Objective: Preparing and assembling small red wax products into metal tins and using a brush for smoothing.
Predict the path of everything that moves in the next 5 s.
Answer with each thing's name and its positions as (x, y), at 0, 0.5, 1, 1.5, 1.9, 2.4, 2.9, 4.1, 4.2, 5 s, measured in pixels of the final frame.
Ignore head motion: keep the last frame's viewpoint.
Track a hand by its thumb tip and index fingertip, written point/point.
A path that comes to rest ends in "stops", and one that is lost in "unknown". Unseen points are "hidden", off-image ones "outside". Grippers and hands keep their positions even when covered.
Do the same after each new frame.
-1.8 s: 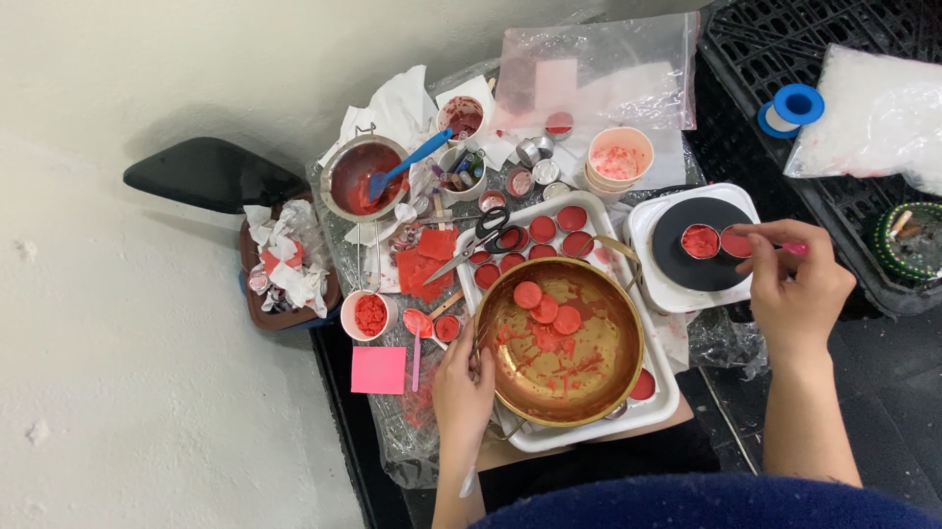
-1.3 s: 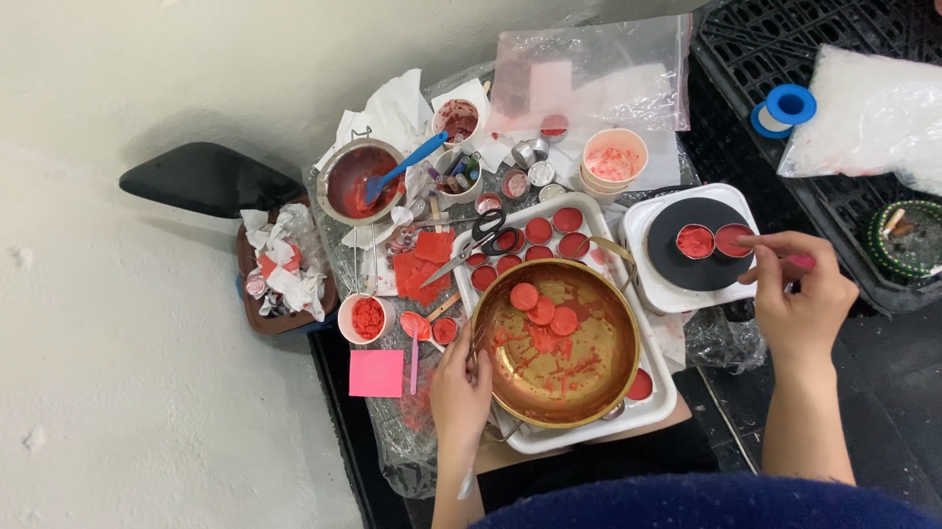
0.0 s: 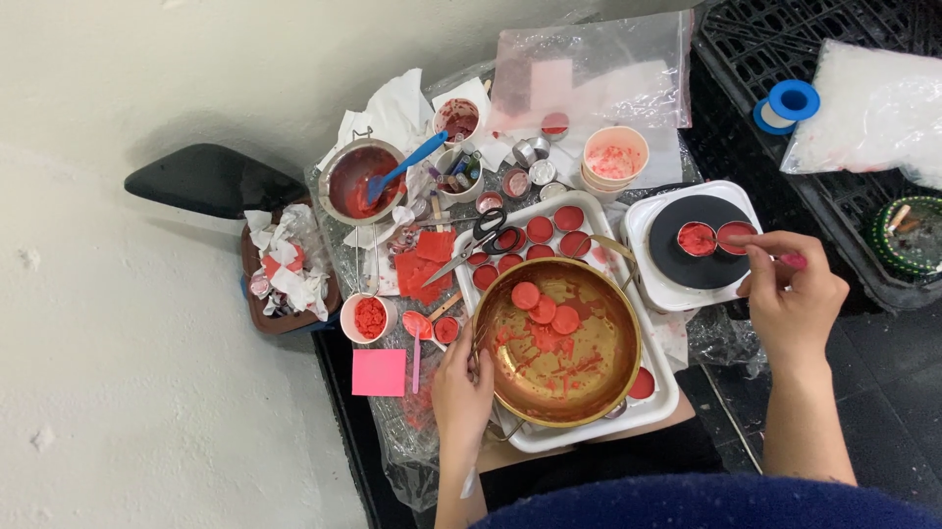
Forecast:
small metal tin for textured red wax: (696, 240) (696, 240) (696, 240) (696, 240) (696, 240) (696, 240) (692, 236) (668, 222) (668, 220) (529, 262)
pink-handled needle tool: (777, 256) (796, 260) (762, 253) (784, 261) (779, 261) (780, 261) (769, 256) (767, 274) (766, 274) (673, 287)
metal tweezers: (474, 350) (474, 350) (476, 350) (561, 308) (646, 266) (669, 240) hidden (646, 226) (647, 226) (500, 275)
textured red wax disc: (696, 238) (696, 238) (696, 238) (696, 238) (696, 238) (696, 238) (693, 236) (670, 220) (670, 218) (530, 261)
left hand: (486, 349)/(469, 314) (487, 351)/(468, 314) (488, 351)/(470, 311) (477, 343)/(467, 313) (626, 270)/(639, 258) (650, 244)/(660, 238) (657, 244)/(661, 240) (634, 230)/(644, 221) (634, 231)/(643, 222) (490, 295)/(505, 270)
right hand: (754, 244)/(764, 246) (778, 245)/(783, 250) (741, 241)/(744, 242) (765, 251)/(766, 249) (762, 249)/(764, 247) (757, 253)/(764, 246) (749, 248)/(755, 243) (757, 263)/(755, 258) (755, 263)/(754, 258) (666, 282)/(655, 277)

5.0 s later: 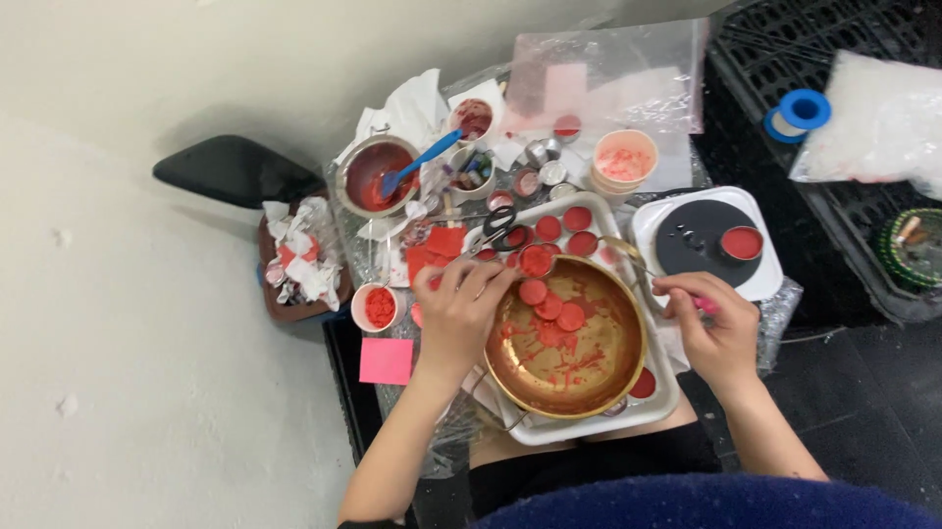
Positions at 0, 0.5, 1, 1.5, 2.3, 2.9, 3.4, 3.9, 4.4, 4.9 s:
small metal tin for textured red wax: (537, 262) (434, 332) (434, 412) (437, 392) (426, 323) (431, 321) (427, 323) (472, 307) (440, 330) (438, 373)
pink-handled needle tool: (680, 291) (527, 285) (461, 299) (470, 306) (485, 318) (507, 320) (515, 326) (563, 313) (564, 318) (533, 304)
metal tweezers: (508, 273) (407, 351) (372, 377) (379, 408) (408, 348) (422, 341) (415, 340) (452, 327) (422, 348) (422, 391)
textured red wax disc: (537, 260) (430, 334) hidden hidden hidden hidden (425, 324) (470, 308) (439, 331) (437, 373)
left hand: (497, 293)/(513, 268) (409, 365)/(409, 352) (367, 389)/(364, 379) (380, 411)/(377, 406) (413, 352)/(406, 344) (423, 347)/(418, 340) (411, 357)/(413, 340) (445, 340)/(447, 326) (412, 358)/(414, 346) (418, 406)/(421, 385)
right hand: (673, 286)/(662, 281) (544, 290)/(530, 279) (484, 302)/(464, 304) (482, 400)/(466, 393) (501, 323)/(482, 317) (522, 324)/(507, 321) (537, 328)/(517, 326) (579, 318)/(570, 310) (581, 322)/(571, 313) (551, 310)/(537, 302)

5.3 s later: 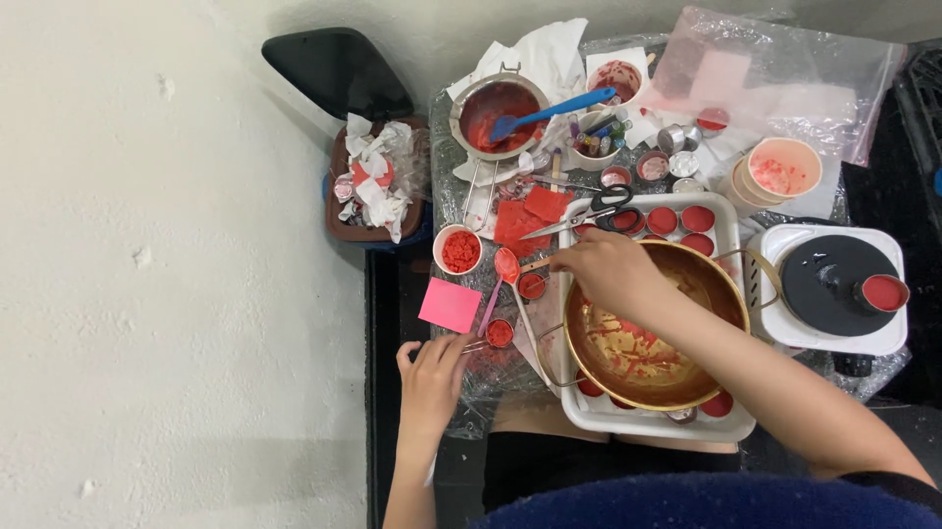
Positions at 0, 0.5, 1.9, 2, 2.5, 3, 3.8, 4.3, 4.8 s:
pink-handled needle tool: (552, 262) (534, 270) (556, 262) stops
metal tweezers: (474, 347) hidden hidden hidden hidden hidden (826, 216) (824, 240) (822, 261)
white paper tissue: (629, 57) (629, 57) (635, 105) (633, 99) (823, 94) outside (876, 236) (909, 246) (888, 249)
paper cup with dark red wax: (615, 82) (615, 82) (621, 88) (618, 66) (618, 98) (638, 87) stops
left hand: (468, 358)/(471, 337) (499, 326)/(498, 313) (624, 113)/(605, 95) (633, 90)/(609, 79) (630, 106)/(605, 94) (861, 249)/(866, 205) (804, 251)/(809, 220) (802, 267)/(810, 263) (810, 274)/(795, 262)
right hand: (582, 273)/(559, 264) (552, 286)/(540, 284) (629, 135)/(633, 131) (635, 129)/(641, 123) (829, 150)/(855, 130) (883, 250)/(930, 233) (813, 312)/(826, 275) (875, 319)/(887, 300) (892, 331)/(903, 317)

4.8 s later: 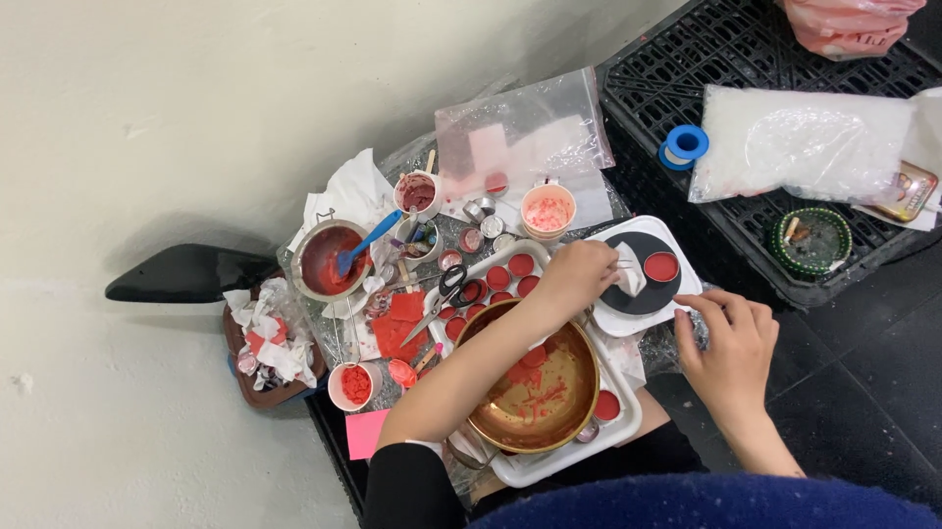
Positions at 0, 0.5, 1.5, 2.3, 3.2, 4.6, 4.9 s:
small metal tin for textured red wax: hidden hidden hidden hidden (421, 433) (402, 417) (433, 401)
metal tweezers: (623, 264) hidden hidden (580, 213) (406, 280) (392, 431) (411, 418)
white paper tissue: (629, 270) (624, 228) (628, 270) (590, 248) (399, 260) (375, 288) (375, 288)
textured red wax disc: hidden hidden hidden hidden (421, 433) (404, 416) (421, 407)
left hand: (619, 278)/(605, 273) (614, 237)/(607, 236) (615, 269)/(611, 268) (589, 221)/(578, 223) (395, 283)/(395, 276) (418, 428)/(397, 411) (439, 419)/(408, 414)
right hand: (680, 314)/(680, 301) (686, 314)/(687, 301) (693, 312)/(692, 297) (692, 311)/(694, 296) (581, 308)/(576, 297) (477, 404)/(468, 391) (489, 404)/(478, 392)

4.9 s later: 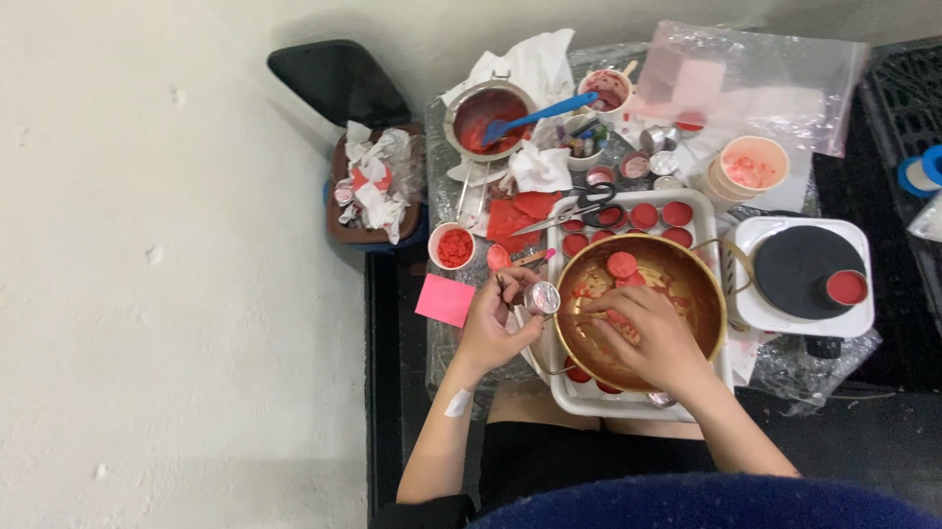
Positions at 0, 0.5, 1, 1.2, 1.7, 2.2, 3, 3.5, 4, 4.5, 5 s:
small metal tin for textured red wax: (542, 298) (598, 291) (603, 297) (608, 302) (613, 304) (638, 279) (551, 292) (516, 296) (498, 295) (491, 294) (551, 292)
pink-handled needle tool: (539, 259) (539, 259) (539, 259) (539, 259) (539, 259) (539, 259) hidden hidden hidden hidden (630, 287)
metal tweezers: (512, 304) (570, 302) (578, 318) (581, 324) (536, 307) (502, 295) hidden hidden hidden hidden hidden
textured red wax disc: (515, 303) (556, 300) (603, 297) (608, 302) (613, 304) (590, 298) (554, 289) (518, 296) (499, 295) (491, 294) (552, 292)
left hand: (537, 318)/(512, 299) (596, 314)/(584, 274) (607, 316)/(584, 301) (608, 323)/(586, 314) (600, 332)/(588, 316) (507, 301)/(498, 278) (557, 321)/(541, 276) (528, 314)/(511, 280) (509, 313)/(494, 279) (500, 308)/(482, 275) (558, 305)/(539, 269)
right hand: (597, 326)/(591, 310) (612, 312)/(612, 289) (624, 312)/(623, 293) (625, 309)/(625, 296) (605, 324)/(617, 285) (641, 300)/(650, 269) (556, 310)/(554, 273) (530, 281)/(525, 267) (526, 261)/(526, 254) (523, 250)/(524, 244) (645, 300)/(637, 280)

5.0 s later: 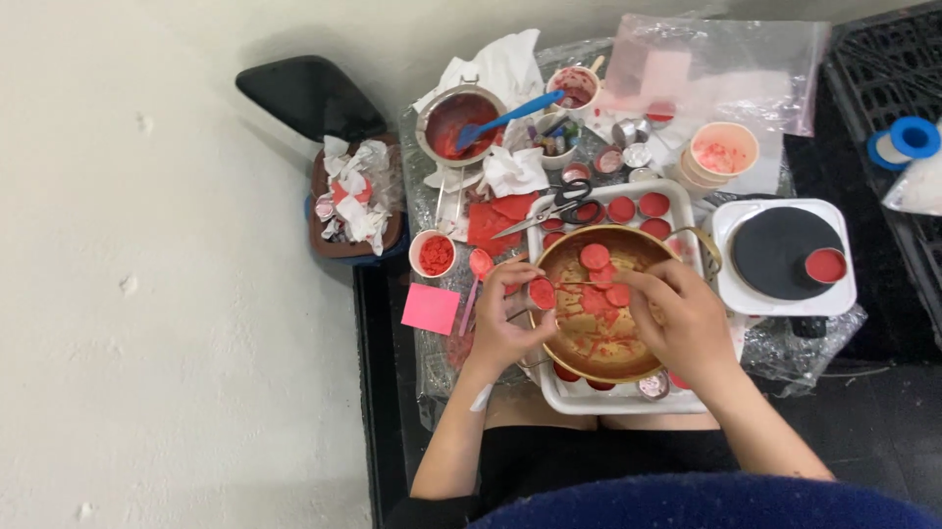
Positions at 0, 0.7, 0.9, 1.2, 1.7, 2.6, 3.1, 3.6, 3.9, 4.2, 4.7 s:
small metal tin for textured red wax: (540, 294) (579, 299) (584, 300) (589, 300) (597, 301) (591, 302) (589, 299) (589, 296) (585, 291) (571, 288) (578, 305)
pink-handled needle tool: (618, 284) (653, 296) (655, 298) (653, 298) (651, 299) (644, 302) (645, 301) (645, 299) (652, 294) (660, 290) (635, 309)
textured red wax disc: (542, 294) (583, 299) (588, 300) (597, 300) (597, 301) (599, 302) (592, 298) (591, 296) (615, 287) (622, 301) (622, 301)
left hand: (549, 306)/(527, 272) (586, 320)/(569, 284) (589, 321)/(573, 285) (592, 321)/(583, 284) (602, 324)/(601, 279) (594, 328)/(587, 287) (592, 322)/(578, 284) (595, 319)/(582, 278) (594, 320)/(587, 279) (578, 311)/(570, 268) (586, 324)/(575, 288)
right hand: (634, 296)/(623, 276) (662, 307)/(659, 291) (664, 309)/(658, 293) (659, 307)/(655, 293) (654, 305)/(646, 297) (651, 307)/(637, 303) (651, 307)/(639, 300) (651, 306)/(639, 299) (660, 302)/(648, 296) (673, 295)/(664, 290) (626, 311)/(652, 315)

